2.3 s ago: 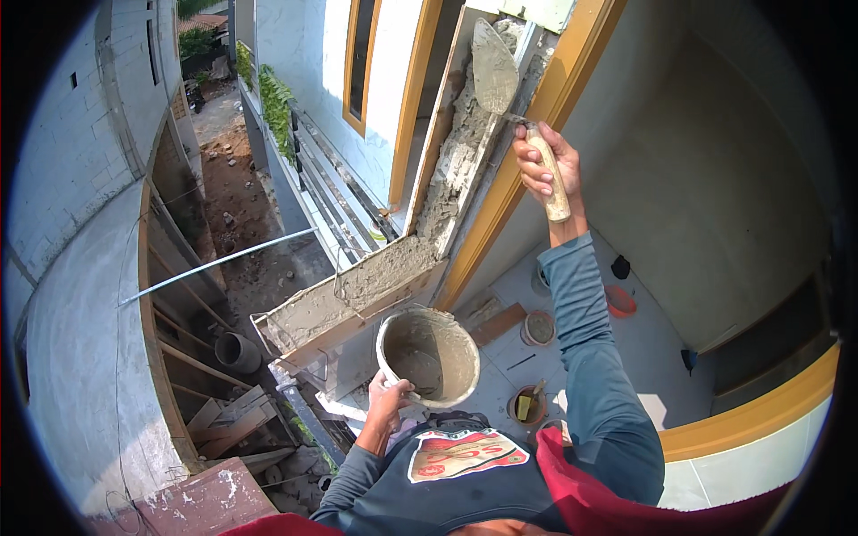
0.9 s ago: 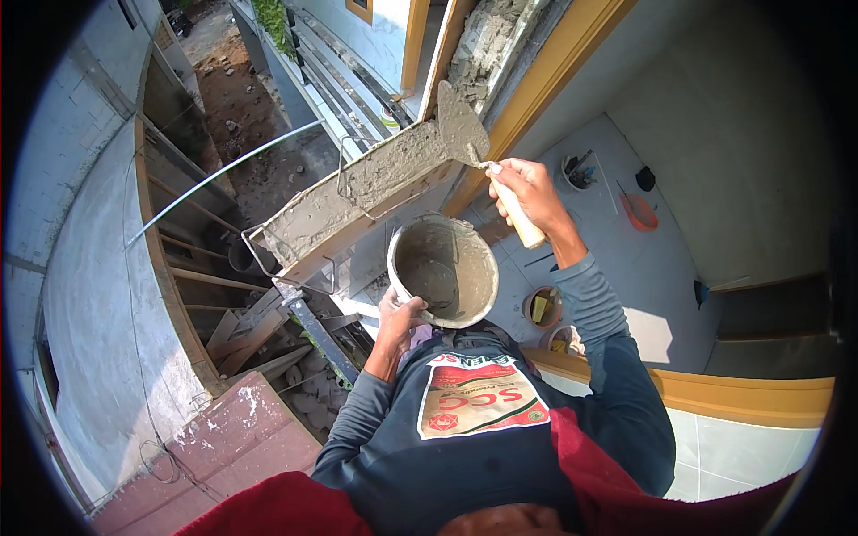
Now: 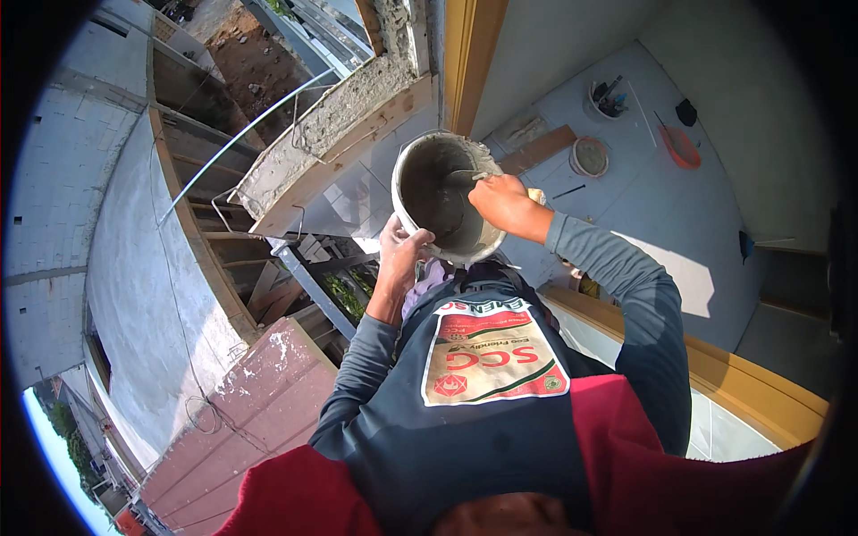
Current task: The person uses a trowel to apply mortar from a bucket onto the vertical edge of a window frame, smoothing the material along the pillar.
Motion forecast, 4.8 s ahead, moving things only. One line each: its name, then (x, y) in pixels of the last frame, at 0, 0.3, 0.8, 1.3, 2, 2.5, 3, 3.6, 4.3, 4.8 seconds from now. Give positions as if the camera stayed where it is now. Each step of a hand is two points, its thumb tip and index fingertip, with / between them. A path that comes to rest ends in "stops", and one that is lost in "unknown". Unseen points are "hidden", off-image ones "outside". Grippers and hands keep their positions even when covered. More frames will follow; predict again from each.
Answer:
mortar trowel with wooden handle: (483, 178) (490, 162) (487, 218) (468, 163) (324, 64) outside (480, 146) (478, 162) (466, 180) (336, 23)
white bucket of mortar: (449, 197) (459, 196) (444, 194) (418, 199) (393, 205) (420, 194) (441, 185) (440, 183) (419, 186) (397, 198)
left hand: (430, 237)/(422, 213) (446, 241)/(437, 222) (433, 242)/(422, 222) (401, 248)/(390, 226) (382, 258)/(370, 236) (402, 240)/(394, 220) (420, 226)/(412, 202) (432, 234)/(412, 218) (400, 241)/(389, 219) (386, 256)/(373, 234)
right hand: (489, 203)/(491, 206) (498, 183)/(500, 184) (508, 212)/(507, 219) (499, 165)/(495, 173) outside/(404, 36) outside (499, 171)/(500, 166) (511, 170)/(516, 168) (493, 181)/(497, 191) outside/(404, 3)

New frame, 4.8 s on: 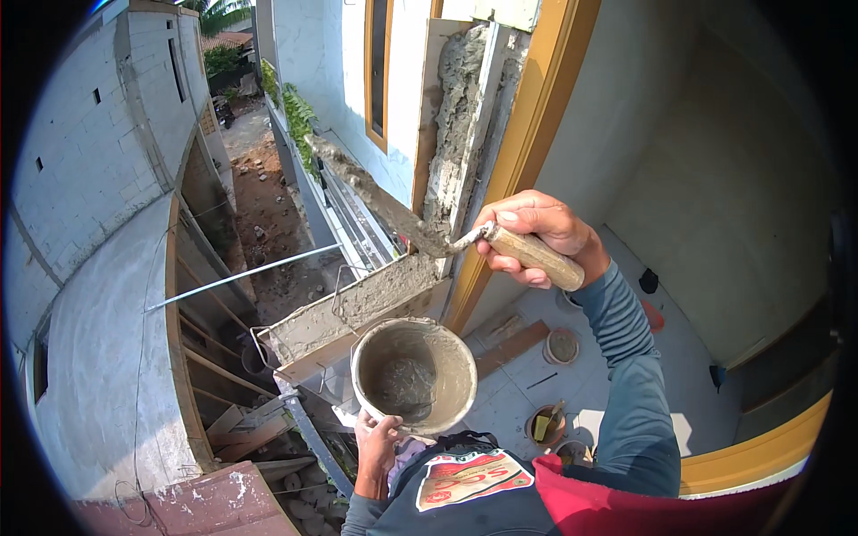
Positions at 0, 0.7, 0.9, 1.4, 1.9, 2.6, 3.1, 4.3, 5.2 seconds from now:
mortar trowel with wooden handle: (446, 247) (486, 279) (491, 342) (482, 344) (480, 401) (464, 341) (482, 161) (599, 57) outside
white bucket of mortar: (413, 375) (431, 363) (442, 364) (449, 374) (447, 375) (424, 383) (420, 372) (446, 367) (447, 370)
left hand: (398, 420)/(388, 401) (411, 402)/(403, 382) (421, 401)/(415, 379) (437, 413)/(424, 402) (439, 420)/(426, 406) (408, 423)/(396, 402) (404, 414)/(394, 393) (426, 403)/(419, 384) (427, 401)/(419, 389)
right hand: (507, 211)/(484, 245) (517, 290)/(508, 296) (516, 356)/(515, 352) (487, 369)/(488, 369) (495, 395)/(498, 402) (499, 330)/(492, 343) (520, 161)/(495, 176) (601, 100)/(600, 99) outside

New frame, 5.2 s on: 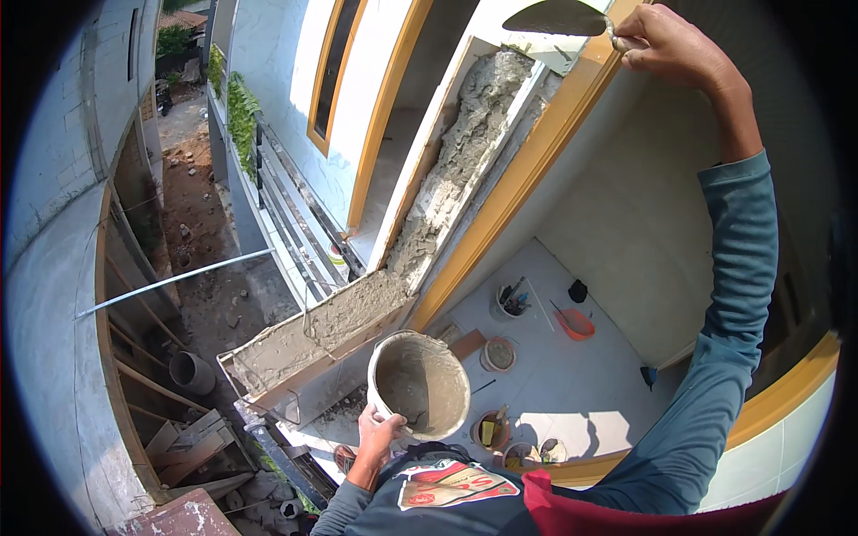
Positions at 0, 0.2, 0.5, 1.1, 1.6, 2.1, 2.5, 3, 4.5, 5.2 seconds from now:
mortar trowel with wooden handle: (597, 21) (579, 17) (585, 24) (549, 17) (558, 26) (556, 32) (546, 35) (572, 37) (520, 202) (511, 218)
right hand: (620, 63)/(617, 42) (621, 47)/(612, 28) (629, 35)/(619, 25) (598, 27)/(590, 16) (599, 13)/(587, 7) (597, 19)/(589, 11) (592, 12)/(583, 7) (602, 19)/(592, 2) (543, 240)/(538, 238) (557, 203)/(527, 222)

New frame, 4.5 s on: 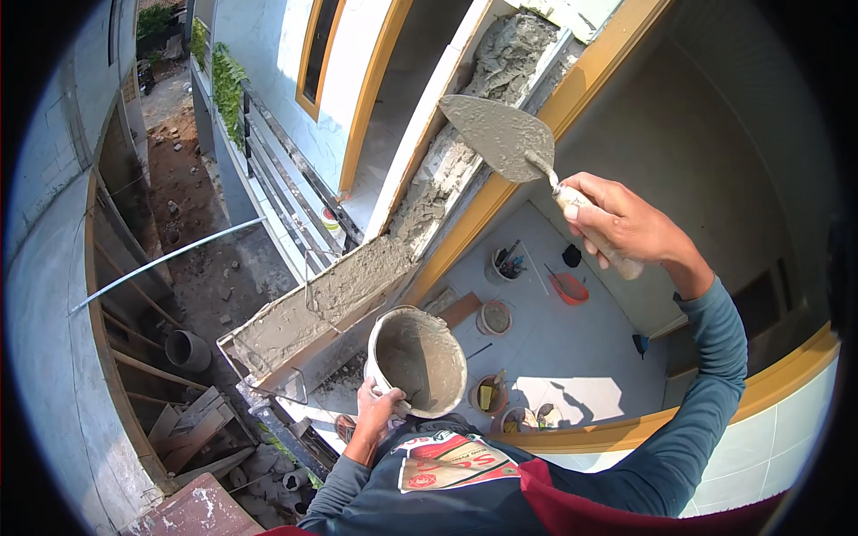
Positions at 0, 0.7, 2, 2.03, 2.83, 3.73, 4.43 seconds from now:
mortar trowel with wooden handle: (546, 170) (537, 187) (570, 139) (570, 140) (466, 332) (473, 364) (471, 354)
white bucket of mortar: (416, 362) (418, 363) (410, 361) (410, 361) (416, 357) (447, 373) (417, 365)
left hand: (402, 393)/(392, 382) (402, 394)/(392, 382) (394, 394)/(384, 377) (393, 394)/(384, 377) (402, 391)/(392, 371) (447, 414)/(432, 404) (406, 417)/(390, 393)
right hand: (570, 212)/(562, 208) (586, 174)/(555, 192) (605, 162)/(585, 154) (604, 163)/(583, 155) (489, 351)/(487, 341) (484, 362)/(487, 362) (496, 352)/(491, 361)

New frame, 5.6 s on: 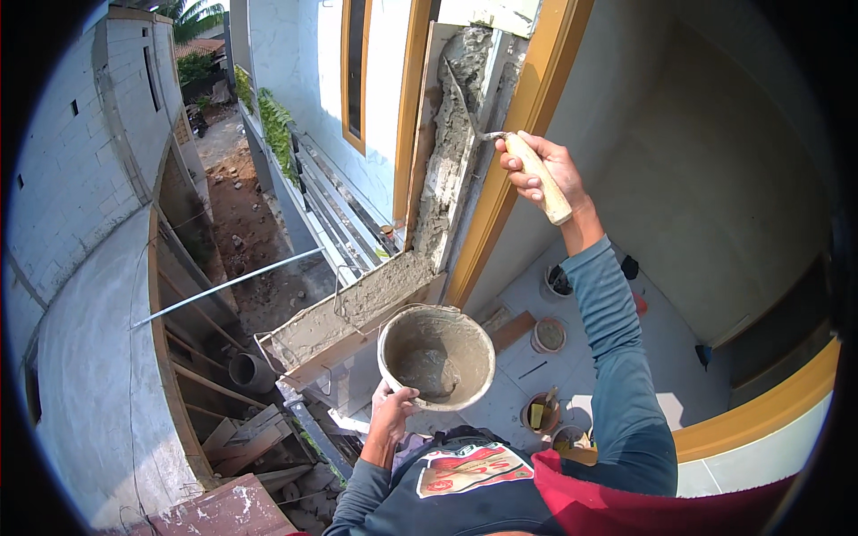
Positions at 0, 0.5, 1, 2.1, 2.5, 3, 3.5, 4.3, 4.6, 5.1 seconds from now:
mortar trowel with wooden handle: (489, 135) (496, 135) (475, 163) (480, 129) (493, 162) (500, 111) (486, 103) (500, 159) (578, 103) (571, 15)
white bucket of mortar: (436, 358) (442, 354) (443, 355) (429, 364) (436, 370) (441, 370) (439, 369) (440, 368) (439, 369) (454, 368)
left hand: (413, 392)/(407, 374) (421, 386)/(417, 370) (422, 386)/(417, 370) (408, 400)/(404, 380) (417, 402)/(412, 384) (421, 401)/(417, 383) (419, 399)/(414, 382) (418, 400)/(414, 383) (418, 400)/(415, 382) (432, 398)/(429, 380)
right hand: (526, 133)/(502, 146) (531, 129)/(506, 144) (494, 160)/(480, 175) (526, 132)/(492, 146) (518, 148)/(503, 170) (528, 93)/(512, 117) (502, 108)/(499, 127) (546, 163)/(510, 172) (588, 130)/(585, 136) (587, 33)/(615, 41)

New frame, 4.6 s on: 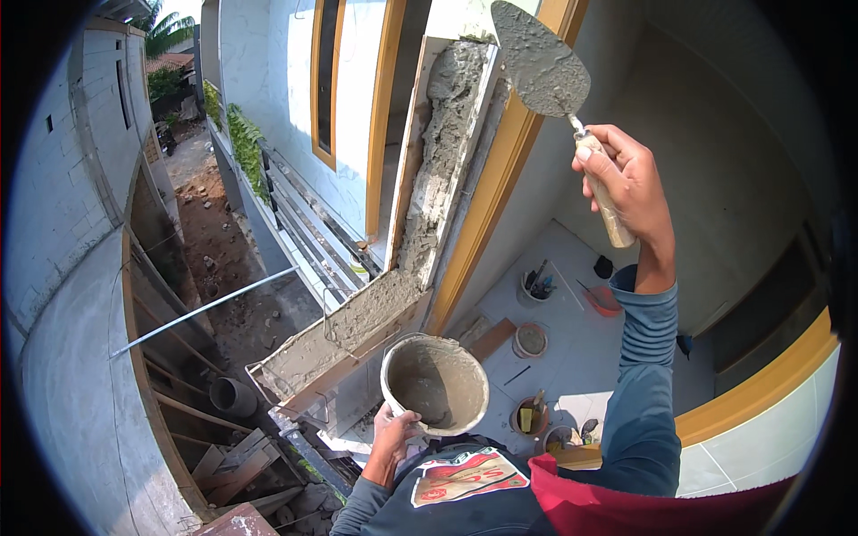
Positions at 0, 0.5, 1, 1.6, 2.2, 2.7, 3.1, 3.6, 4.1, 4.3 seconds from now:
mortar trowel with wooden handle: (572, 121) (565, 32) (548, 6) outside outside outside outside (486, 157) (449, 210) (452, 213)
white bucket of mortar: (434, 385) (448, 382) (442, 380) (454, 385) (448, 381) (447, 383) (442, 382) (438, 384) stops
left hand: (416, 416)/(410, 399) (430, 413)/(424, 396) (425, 412)/(419, 394) (437, 415)/(432, 398) (432, 411)/(425, 394) (431, 413)/(426, 395) (428, 411)/(421, 396) (426, 414)/(418, 400) stops
right hand: (583, 147)/(578, 152) (580, 50)/(606, 58) (593, 34)/(579, 16) outside outside outside (597, 9)/outside (486, 172)/(480, 170) (437, 225)/(440, 229) (436, 227)/(437, 231)

